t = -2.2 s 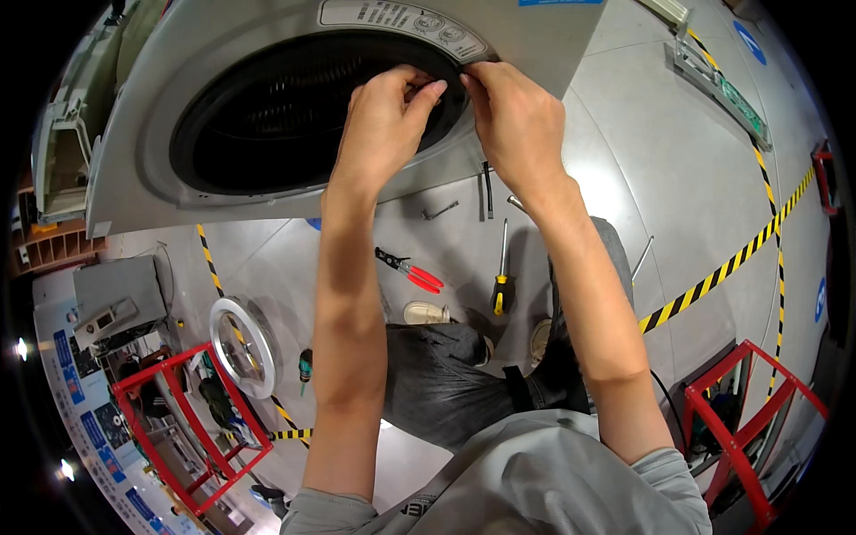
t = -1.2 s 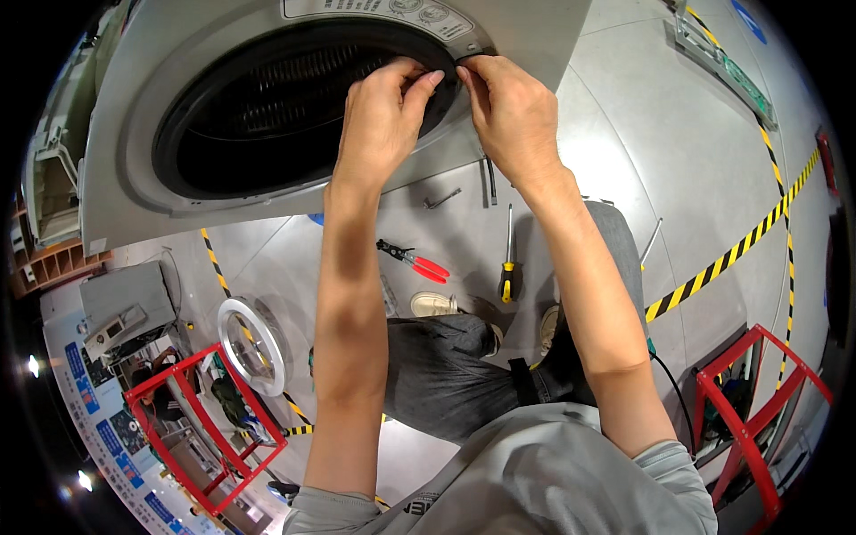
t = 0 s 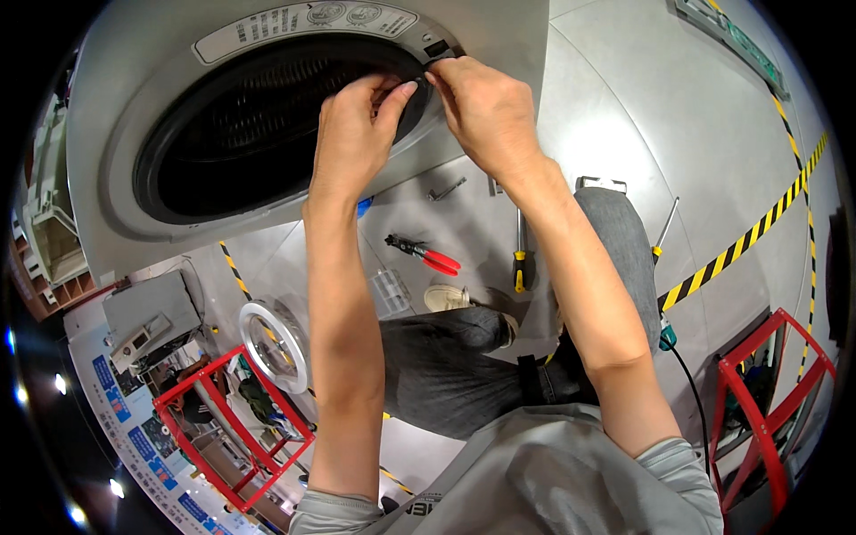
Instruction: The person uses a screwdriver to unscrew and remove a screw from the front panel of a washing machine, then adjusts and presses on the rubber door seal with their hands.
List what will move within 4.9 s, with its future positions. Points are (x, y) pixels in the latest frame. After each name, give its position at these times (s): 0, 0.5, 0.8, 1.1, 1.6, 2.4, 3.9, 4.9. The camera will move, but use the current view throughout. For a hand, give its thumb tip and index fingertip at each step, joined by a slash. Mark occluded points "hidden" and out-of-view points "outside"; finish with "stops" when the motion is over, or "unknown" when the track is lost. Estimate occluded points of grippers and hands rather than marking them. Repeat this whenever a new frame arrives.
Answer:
black rubber door seal: (282, 128) (280, 129) (283, 126) (281, 126) (288, 126) (328, 112) (329, 115) (335, 115)
left hand: (407, 86)/(401, 87) (405, 83)/(394, 85) (415, 98)/(404, 96) (413, 95)/(401, 93) (411, 94)/(400, 94) (387, 101)/(371, 69) (396, 101)/(382, 96) (403, 115)/(391, 104)
right hand: (434, 78)/(440, 75) (435, 83)/(444, 85) (439, 92)/(442, 89) (437, 92)/(441, 91) (438, 88)/(448, 94) (433, 104)/(434, 102) (425, 112)/(426, 112) (421, 116)/(422, 115)

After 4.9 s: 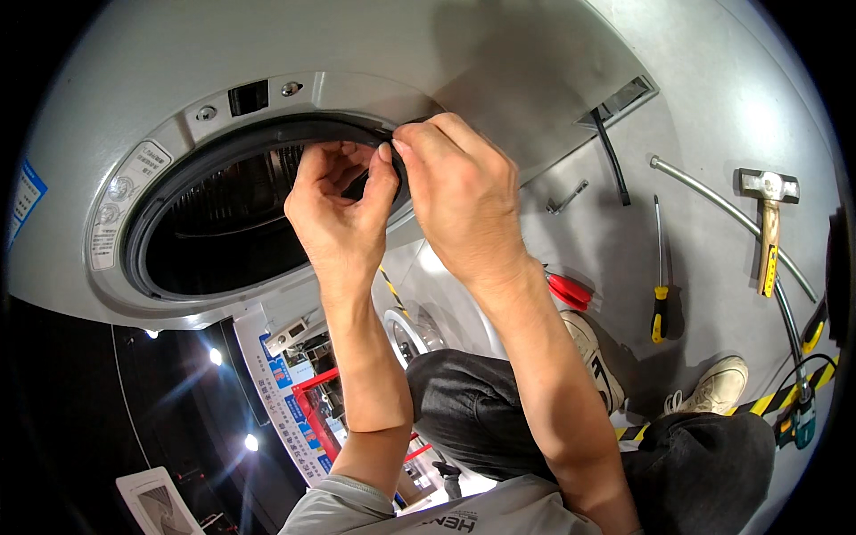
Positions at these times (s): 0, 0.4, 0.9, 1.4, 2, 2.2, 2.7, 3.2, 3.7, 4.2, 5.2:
left hand: (387, 150)/(363, 142) (386, 147)/(368, 141) (375, 144)/(368, 140) (384, 139)/(374, 142) (399, 153)/(389, 153) (396, 150)/(385, 153) (398, 147)/(389, 148) (413, 160)/(398, 157) (408, 161)/(399, 162) (413, 155)/(400, 150) (412, 156)/(394, 161)
right hand: (406, 144)/(410, 141) (410, 144)/(426, 144) (411, 133)/(427, 137) (408, 124)/(434, 136) (422, 137)/(427, 140) (414, 135)/(423, 135) (422, 139)/(432, 145) (428, 143)/(437, 147) (429, 150)/(435, 149) (441, 156)/(447, 153) (429, 155)/(439, 156)

